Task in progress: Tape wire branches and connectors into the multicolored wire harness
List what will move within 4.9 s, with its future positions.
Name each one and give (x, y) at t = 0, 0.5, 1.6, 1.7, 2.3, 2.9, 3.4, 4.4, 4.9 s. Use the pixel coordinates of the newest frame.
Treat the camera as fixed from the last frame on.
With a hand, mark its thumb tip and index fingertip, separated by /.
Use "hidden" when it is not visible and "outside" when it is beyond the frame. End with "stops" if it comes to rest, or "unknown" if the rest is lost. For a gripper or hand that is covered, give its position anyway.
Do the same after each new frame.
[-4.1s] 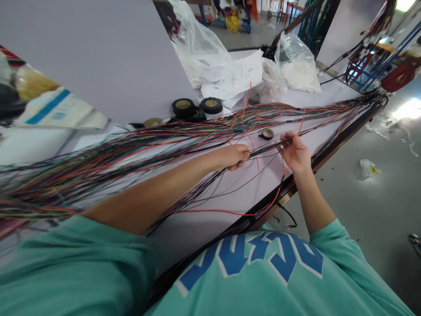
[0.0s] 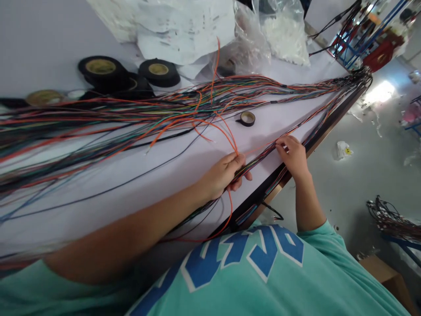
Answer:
multicolored wire bundle: (238, 173) (238, 171) (238, 170) (237, 170) (240, 168) (242, 165) (238, 171) (235, 160) (238, 166)
left hand: (245, 156)/(243, 165) (244, 156)/(246, 165) (241, 159)/(236, 168) (241, 159)/(236, 168) (241, 158)/(237, 166) (245, 169)/(239, 167) (246, 179)/(243, 172) (231, 169)/(232, 168) (236, 173)/(239, 177)
right hand: (277, 146)/(273, 147) (270, 149)/(264, 151) (270, 160)/(262, 161) (269, 160)/(263, 162) (268, 155)/(264, 157) (261, 164)/(256, 166) (238, 178)/(237, 182) (253, 191)/(247, 195) (252, 188)/(245, 192)

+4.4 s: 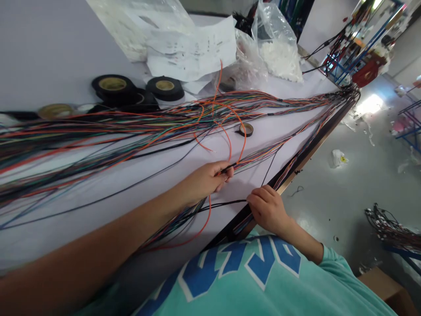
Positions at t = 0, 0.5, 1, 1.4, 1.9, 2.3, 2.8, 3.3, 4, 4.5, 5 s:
multicolored wire bundle: (233, 169) (236, 175) (232, 169) (227, 165) (229, 167) (227, 165) (220, 159) (220, 160) (225, 163) stops
left hand: (229, 178)/(230, 177) (234, 182)/(236, 186) (229, 179)/(229, 176) (222, 173)/(224, 167) (228, 178)/(225, 173) (225, 176)/(224, 169) (216, 166)/(218, 161) (216, 167)/(219, 161) (221, 171)/(222, 167) stops
right hand: (250, 199)/(245, 204) (249, 197)/(242, 200) (269, 162)/(266, 160) (277, 140)/(279, 141) (272, 134)/(277, 138) (283, 136)/(279, 133) (283, 134)/(279, 134) (282, 136)/(278, 137) (284, 136)/(278, 139) (282, 137)/(280, 140) (285, 139)/(282, 140)

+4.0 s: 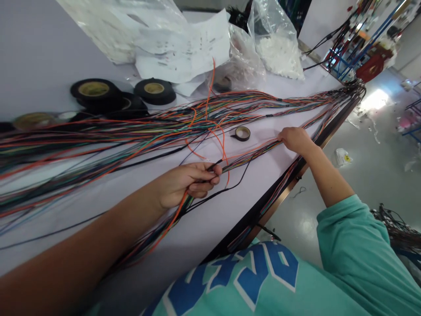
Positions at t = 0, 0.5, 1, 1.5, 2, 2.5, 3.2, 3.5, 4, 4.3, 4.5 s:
multicolored wire bundle: (222, 169) (224, 171) (225, 168) (223, 163) (227, 162) (230, 163) (228, 161) (227, 163) (228, 167) (230, 168) (231, 170)
left hand: (216, 180)/(217, 176) (218, 181)/(219, 177) (218, 181)/(219, 175) (216, 173)/(217, 167) (220, 171)/(223, 170) (226, 172)/(228, 167) (231, 172)/(229, 167) (237, 173)/(222, 175) (224, 180)/(218, 181) (226, 180)/(227, 179) (231, 182)/(229, 181)
right hand: (284, 138)/(278, 141) (283, 140)/(281, 142) (286, 141)/(282, 142) (278, 154)/(275, 153) (253, 169)/(246, 162) (244, 175)/(244, 178) (239, 169)/(236, 174) (239, 170)/(236, 178) (239, 174)/(238, 178) (238, 172)/(243, 178) (239, 176)/(241, 177)

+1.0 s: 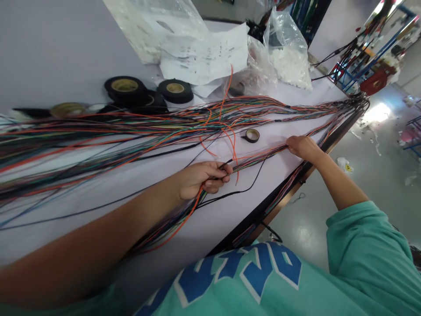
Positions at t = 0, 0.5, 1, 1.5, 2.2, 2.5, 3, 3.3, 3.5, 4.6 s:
left hand: (227, 179)/(228, 173) (224, 171)/(227, 165) (230, 169)/(233, 169) (235, 171)/(237, 166) (240, 171)/(238, 166) (246, 172)/(232, 173) (232, 178)/(227, 179) (235, 178)/(235, 178) (238, 181)/(237, 179) (244, 172)/(243, 175)
right hand: (291, 146)/(287, 147) (283, 158)/(280, 157) (259, 170)/(252, 163) (250, 175)/(249, 178) (247, 169)/(242, 174) (246, 170)/(243, 178) (246, 174)/(244, 178) (245, 172)/(249, 178) (246, 176)/(246, 177) (240, 200)/(234, 199)

